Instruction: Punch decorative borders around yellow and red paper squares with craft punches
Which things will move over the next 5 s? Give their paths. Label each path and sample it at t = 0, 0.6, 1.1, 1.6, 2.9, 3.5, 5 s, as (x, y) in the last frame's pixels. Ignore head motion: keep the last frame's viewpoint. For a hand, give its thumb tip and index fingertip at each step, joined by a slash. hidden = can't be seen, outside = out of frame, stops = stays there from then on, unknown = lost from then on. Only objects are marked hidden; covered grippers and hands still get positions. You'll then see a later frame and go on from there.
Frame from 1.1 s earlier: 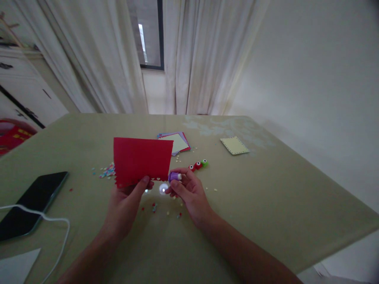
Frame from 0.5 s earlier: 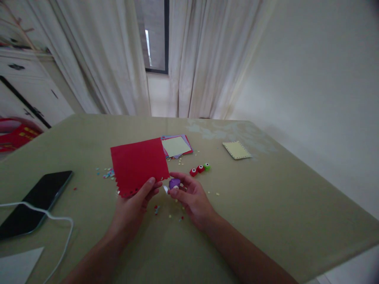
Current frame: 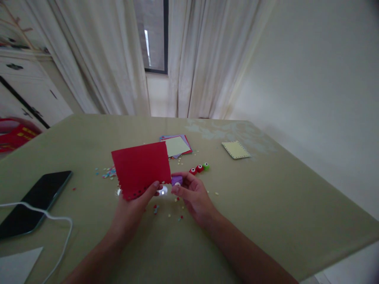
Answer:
red paper square: (142, 168) (150, 172) (151, 173) (153, 175) (107, 155) (127, 157) (147, 168)
purple craft punch: (177, 182) (175, 185) (176, 185) (176, 186) (180, 173) stops
left hand: (159, 181)/(156, 181) (164, 185)/(163, 183) (166, 185)/(163, 179) (166, 186)/(164, 181) (123, 166)/(125, 172) (146, 170)/(145, 170) (163, 180)/(161, 181)
right hand: (171, 189)/(174, 176) (171, 190)/(171, 182) (171, 189)/(173, 184) (169, 189)/(172, 185) (153, 179)/(148, 167) (173, 192)/(170, 183) (167, 183)/(167, 176)

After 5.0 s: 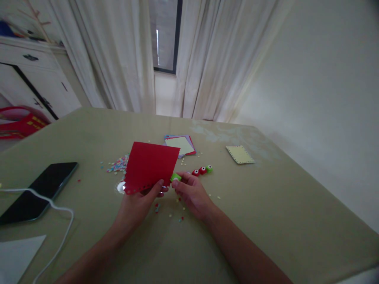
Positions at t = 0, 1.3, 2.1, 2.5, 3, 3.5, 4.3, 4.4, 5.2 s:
red paper square: (150, 166) (154, 168) (153, 172) (145, 164) (111, 156) (118, 155) (156, 165) (156, 165) (153, 169)
green craft punch: (175, 178) (174, 182) (175, 184) (179, 176) (185, 174) (190, 173) stops
green craft punch: (140, 183) (140, 183) (140, 183) (140, 183) (140, 183) (149, 192) (182, 180) (182, 179) (180, 184)
left hand: (166, 180)/(163, 181) (170, 183)/(169, 183) (170, 185)/(171, 188) (161, 177)/(162, 183) (132, 163)/(137, 176) (134, 163)/(141, 170) (164, 179)/(162, 185) (164, 180)/(163, 184) (167, 183)/(165, 188)
right hand: (170, 183)/(170, 176) (170, 183)/(169, 183) (169, 186)/(169, 189) (174, 180)/(178, 173) (184, 176)/(178, 167) (149, 197)/(149, 192) (185, 177)/(181, 173) (182, 181)/(181, 172) (177, 187)/(176, 178)

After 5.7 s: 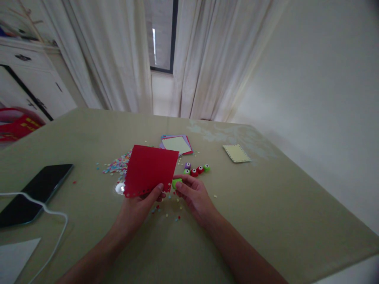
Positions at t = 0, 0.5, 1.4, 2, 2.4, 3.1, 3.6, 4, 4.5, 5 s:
red paper square: (151, 170) (151, 170) (154, 178) (155, 178) (156, 178) (157, 179) (156, 180) (155, 183) (154, 182) (155, 179)
left hand: (164, 185)/(162, 190) (162, 184)/(160, 191) (167, 190)/(165, 193) (167, 190)/(165, 194) (167, 191)/(167, 192) (168, 192)/(168, 192) (169, 193)/(169, 189) (169, 193)/(171, 191) (168, 193)/(170, 187) (166, 191)/(168, 188)
right hand: (174, 184)/(173, 178) (175, 184)/(172, 178) (176, 181)/(175, 177) (174, 184)/(174, 180) (172, 186)/(172, 182) (171, 186)/(170, 188) (171, 186)/(170, 189) (169, 188)/(172, 193) (169, 189)/(170, 191) (169, 193)/(168, 189)

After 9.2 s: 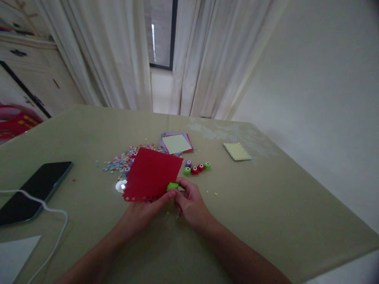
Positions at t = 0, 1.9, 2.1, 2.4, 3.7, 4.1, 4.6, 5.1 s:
red paper square: (152, 175) (91, 157) (97, 157) (99, 156) (138, 163) (143, 163) stops
green craft punch: (173, 187) (180, 179) (183, 177) (183, 177) hidden hidden hidden hidden
left hand: (172, 191)/(170, 186) (125, 161)/(131, 172) (129, 161)/(132, 171) (131, 160)/(134, 165) (159, 178)/(157, 190) (160, 178)/(162, 186) (163, 181)/(161, 186) (163, 181)/(161, 188)
right hand: (167, 189)/(169, 183) (181, 178)/(174, 173) (154, 177)/(147, 166) (148, 175)/(146, 168) (171, 180)/(171, 171) (170, 181)/(173, 170) stops

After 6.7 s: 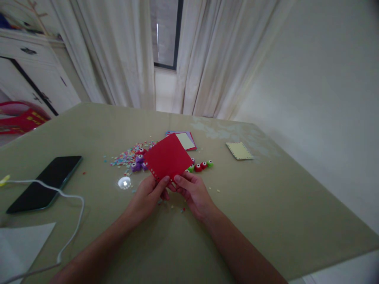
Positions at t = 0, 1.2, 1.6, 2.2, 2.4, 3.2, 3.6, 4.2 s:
left hand: (171, 176)/(171, 185) (170, 177)/(169, 187) (171, 178)/(171, 187) (172, 178)/(172, 186) (173, 179)/(172, 187) (172, 178)/(172, 186) (172, 181)/(172, 182) (173, 183)/(174, 178)

